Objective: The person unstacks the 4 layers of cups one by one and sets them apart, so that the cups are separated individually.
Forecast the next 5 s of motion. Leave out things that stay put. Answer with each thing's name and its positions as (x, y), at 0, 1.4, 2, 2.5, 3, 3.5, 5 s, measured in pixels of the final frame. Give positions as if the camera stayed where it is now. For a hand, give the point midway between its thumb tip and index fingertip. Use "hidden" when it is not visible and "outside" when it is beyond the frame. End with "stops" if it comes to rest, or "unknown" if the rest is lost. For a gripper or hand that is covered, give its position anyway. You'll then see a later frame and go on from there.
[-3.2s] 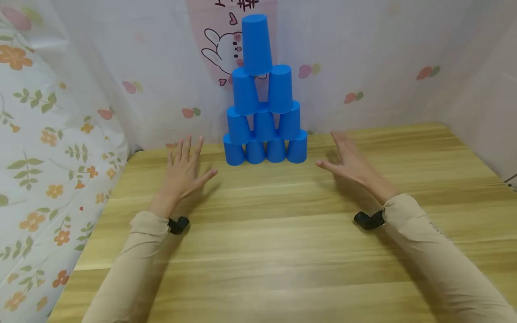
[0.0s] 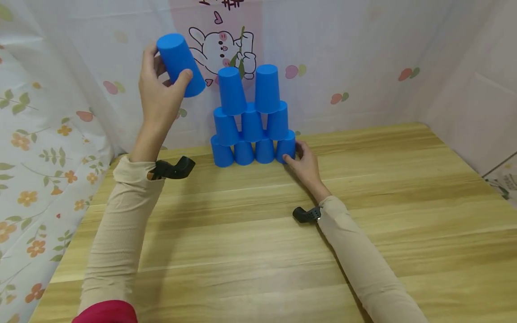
blue plastic cup: (182, 66) (167, 123) (168, 132) (173, 148) (177, 155) stops
left hand: (181, 55) (163, 115) (164, 125) (170, 142) (173, 150) (169, 144) (232, 76)

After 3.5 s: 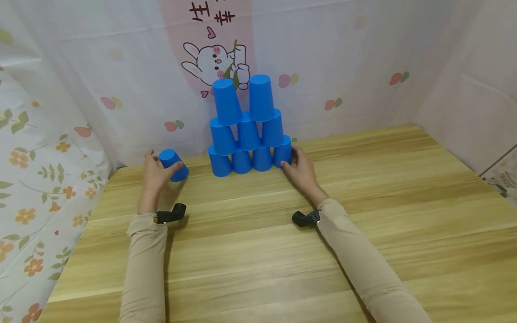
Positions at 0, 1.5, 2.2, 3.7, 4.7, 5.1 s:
blue plastic cup: (227, 101) (226, 101) (201, 102) (132, 152) (142, 166) (149, 171)
left hand: (167, 155) (226, 86) (201, 86) (123, 139) (135, 156) (142, 160)

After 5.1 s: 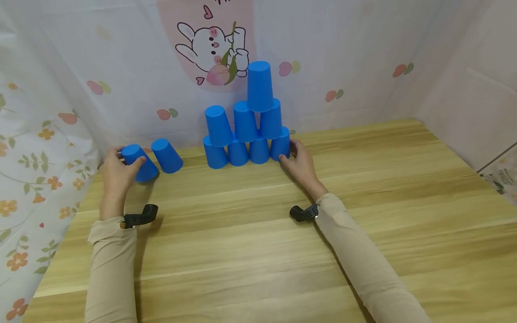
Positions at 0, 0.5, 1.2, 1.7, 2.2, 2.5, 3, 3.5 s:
left hand: (133, 151) (142, 154) (144, 158) (145, 159) (138, 137) (154, 124) (207, 99) (238, 63)

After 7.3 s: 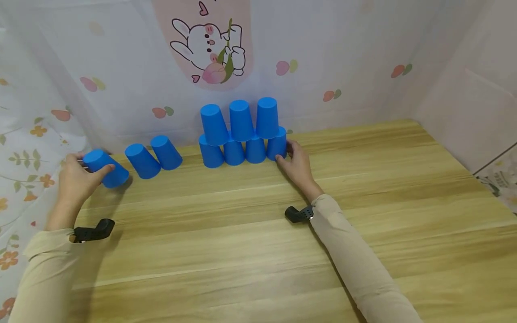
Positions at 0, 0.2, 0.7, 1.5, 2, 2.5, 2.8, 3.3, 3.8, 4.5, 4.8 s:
blue plastic cup: (107, 168) (113, 172) (121, 171) (137, 168) stops
blue plastic cup: (215, 125) (215, 125) (215, 125) (215, 125) (215, 125) (215, 125) (215, 125) (215, 125) (205, 119) (180, 121) (160, 125)
left hand: (97, 160) (104, 163) (112, 162) (109, 141) (152, 113) (201, 110) (211, 110) (214, 112) (203, 106) (178, 107) (156, 110)

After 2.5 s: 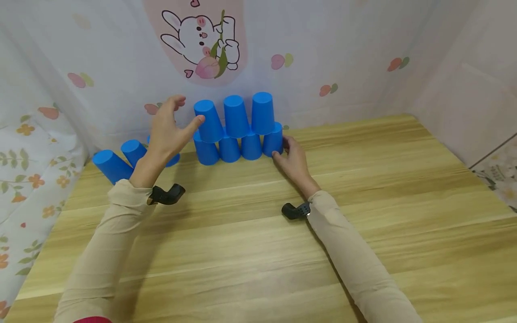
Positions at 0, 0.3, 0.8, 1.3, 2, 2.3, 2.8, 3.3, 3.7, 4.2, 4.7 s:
blue plastic cup: (209, 121) (209, 121) (210, 121) (199, 116) (173, 118) (152, 122) (126, 127) (107, 136) (74, 143) (67, 148) (80, 166)
left hand: (194, 106) (204, 106) (208, 108) (196, 102) (170, 103) (147, 106) (118, 112) (95, 119) (58, 128) (50, 134) (66, 154)

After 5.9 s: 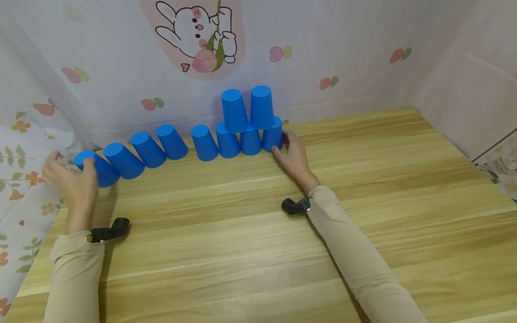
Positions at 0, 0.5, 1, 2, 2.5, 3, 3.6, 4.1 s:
blue plastic cup: (234, 110) (234, 110) (234, 110) (235, 111) (220, 110) (161, 124) (123, 156) (105, 176)
left hand: (72, 153) (111, 120) (190, 105) (234, 99) (218, 99) (155, 113) (112, 146) (92, 166)

